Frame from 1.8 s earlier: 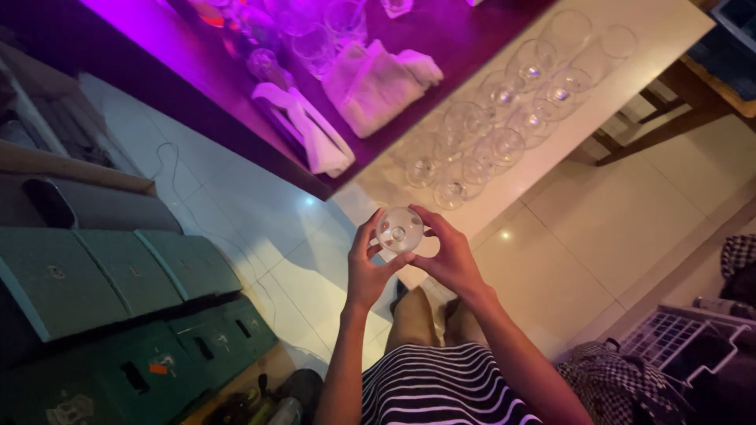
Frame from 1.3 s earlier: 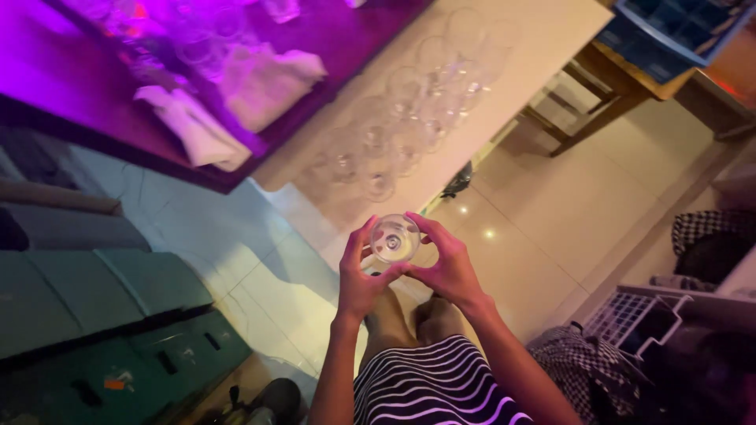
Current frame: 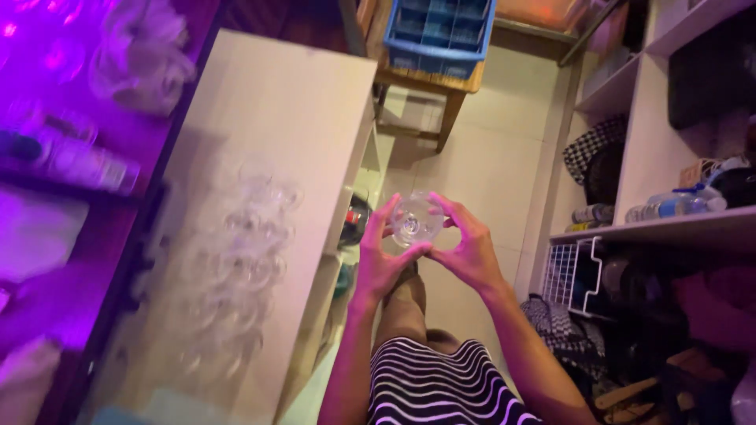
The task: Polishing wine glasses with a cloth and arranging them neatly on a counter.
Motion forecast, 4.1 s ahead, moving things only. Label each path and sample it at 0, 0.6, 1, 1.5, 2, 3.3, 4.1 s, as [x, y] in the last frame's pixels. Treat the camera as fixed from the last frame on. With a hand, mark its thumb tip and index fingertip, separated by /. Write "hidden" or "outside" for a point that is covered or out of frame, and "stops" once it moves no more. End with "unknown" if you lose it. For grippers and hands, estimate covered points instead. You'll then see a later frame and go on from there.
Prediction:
clear wine glass: [416, 220] [449, 119] [475, 70] outside outside outside outside
left hand: [430, 250]/[395, 195] [462, 135]/[435, 84] [493, 80]/[463, 33] [553, 0]/outside outside outside outside
right hand: [416, 250]/[433, 192] [451, 135]/[469, 78] [481, 79]/[498, 24] outside outside outside outside

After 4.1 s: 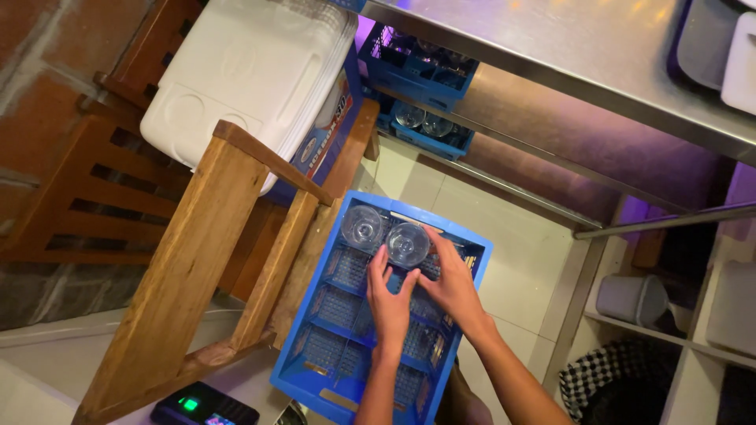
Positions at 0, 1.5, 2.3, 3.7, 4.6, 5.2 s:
clear wine glass: [406, 244] [389, 228] stops
left hand: [417, 274]/[384, 245] outside/[379, 404] outside outside outside outside
right hand: [415, 275]/[425, 226] outside/[425, 402] outside outside outside outside

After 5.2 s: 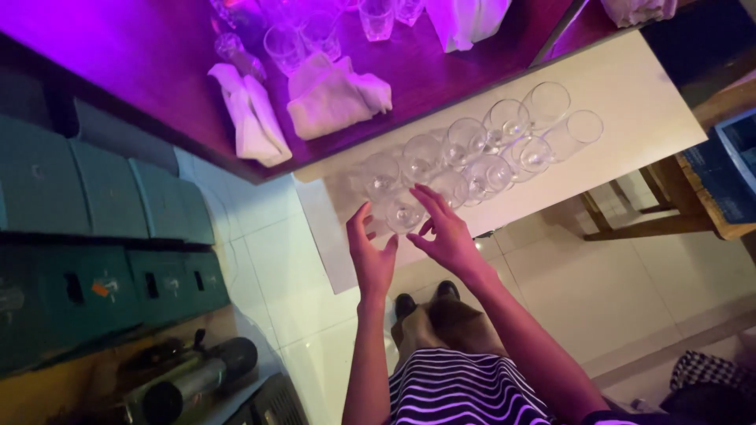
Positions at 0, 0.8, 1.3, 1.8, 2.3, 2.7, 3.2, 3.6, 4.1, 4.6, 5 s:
clear wine glass: [403, 214] [403, 229] [402, 243] [440, 259] [593, 267] [703, 283] outside outside outside outside outside
left hand: [398, 237]/[368, 204] [415, 253]/[382, 214] [412, 264]/[385, 224] [449, 285]/[424, 237] [608, 297]/[584, 244] [723, 315]/[710, 254] outside outside outside outside outside
right hand: [410, 239]/[413, 187] [411, 258]/[410, 206] [404, 269]/[417, 217] [442, 288]/[461, 234] [599, 299]/[629, 249] [709, 312]/[752, 270] outside outside outside outside outside

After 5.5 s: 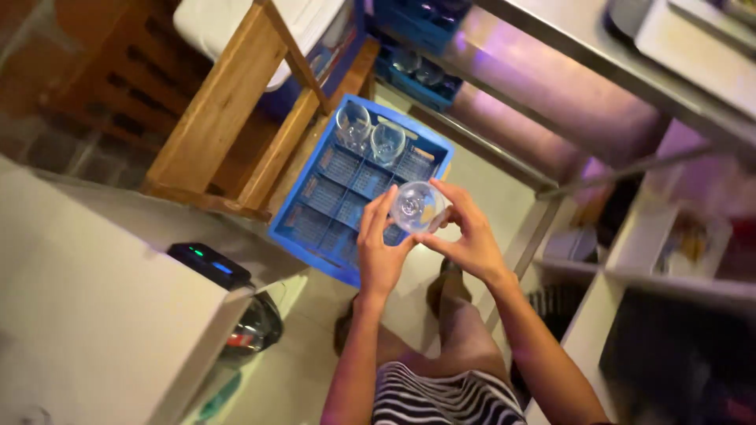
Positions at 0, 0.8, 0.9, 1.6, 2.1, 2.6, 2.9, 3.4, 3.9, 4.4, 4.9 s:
clear wine glass: [417, 207] [424, 172] [423, 173] [415, 170] [415, 158] stops
left hand: [420, 233]/[395, 187] [430, 179]/[405, 151] [431, 178]/[406, 151] [427, 173]/[397, 151] [431, 183]/[395, 163] [388, 238]/[352, 210] [327, 308]/[293, 279] [237, 385]/[194, 358] outside/[86, 414] outside outside
right hand: [419, 243]/[435, 185] [432, 181]/[431, 135] [433, 180]/[431, 135] [427, 178]/[427, 140] [442, 181]/[448, 130] [390, 243]/[397, 181] [343, 303]/[346, 247] [254, 377]/[250, 324] [155, 420]/[149, 370] outside outside

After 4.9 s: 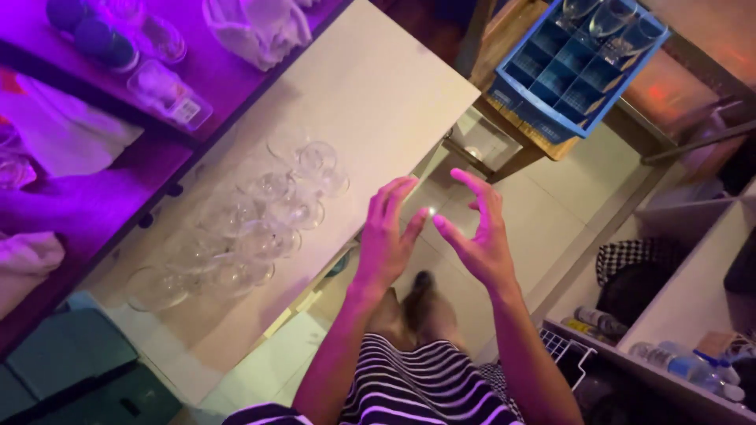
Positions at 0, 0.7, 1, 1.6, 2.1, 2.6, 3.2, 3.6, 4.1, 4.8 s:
clear wine glass: [157, 288] [157, 288] [157, 288] [157, 288] [157, 288] [157, 288] [157, 288] [169, 295] [176, 318] [157, 335]
left hand: [427, 212]/[412, 179] [384, 279]/[371, 243] [316, 329]/[302, 293] [220, 407]/[203, 376] outside outside [46, 369]/[34, 321] [71, 357]/[74, 311] [82, 401]/[84, 342] [67, 419]/[40, 356]
right hand: [435, 224]/[458, 176] [387, 278]/[408, 234] [311, 327]/[334, 284] [209, 404]/[228, 363] outside/[101, 411] outside/[48, 396] [56, 387]/[80, 347] [82, 369]/[112, 328] [78, 396]/[108, 341] [92, 407]/[104, 368]

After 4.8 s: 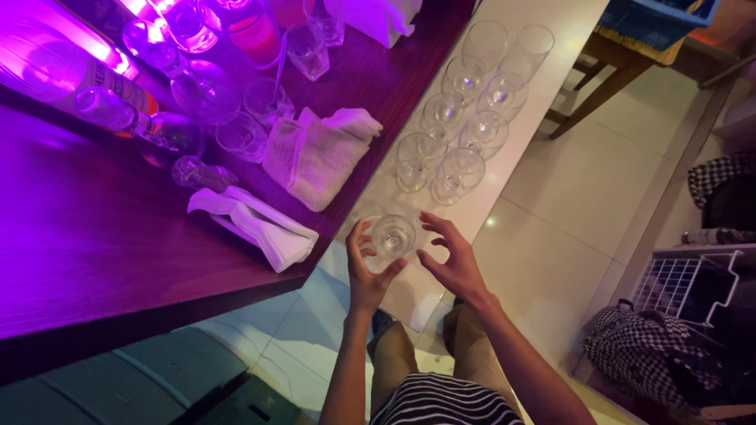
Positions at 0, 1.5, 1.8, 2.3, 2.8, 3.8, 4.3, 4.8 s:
clear wine glass: [393, 237] [518, 216] [553, 190] [600, 150] [689, 105] [729, 31] outside outside
left hand: [408, 261]/[362, 221] [581, 217]/[551, 167] [622, 183]/[597, 135] [674, 130]/[657, 79] outside outside outside outside
right hand: [418, 253]/[423, 213] [572, 217]/[573, 164] [611, 183]/[623, 128] [662, 132]/[686, 76] outside outside outside outside

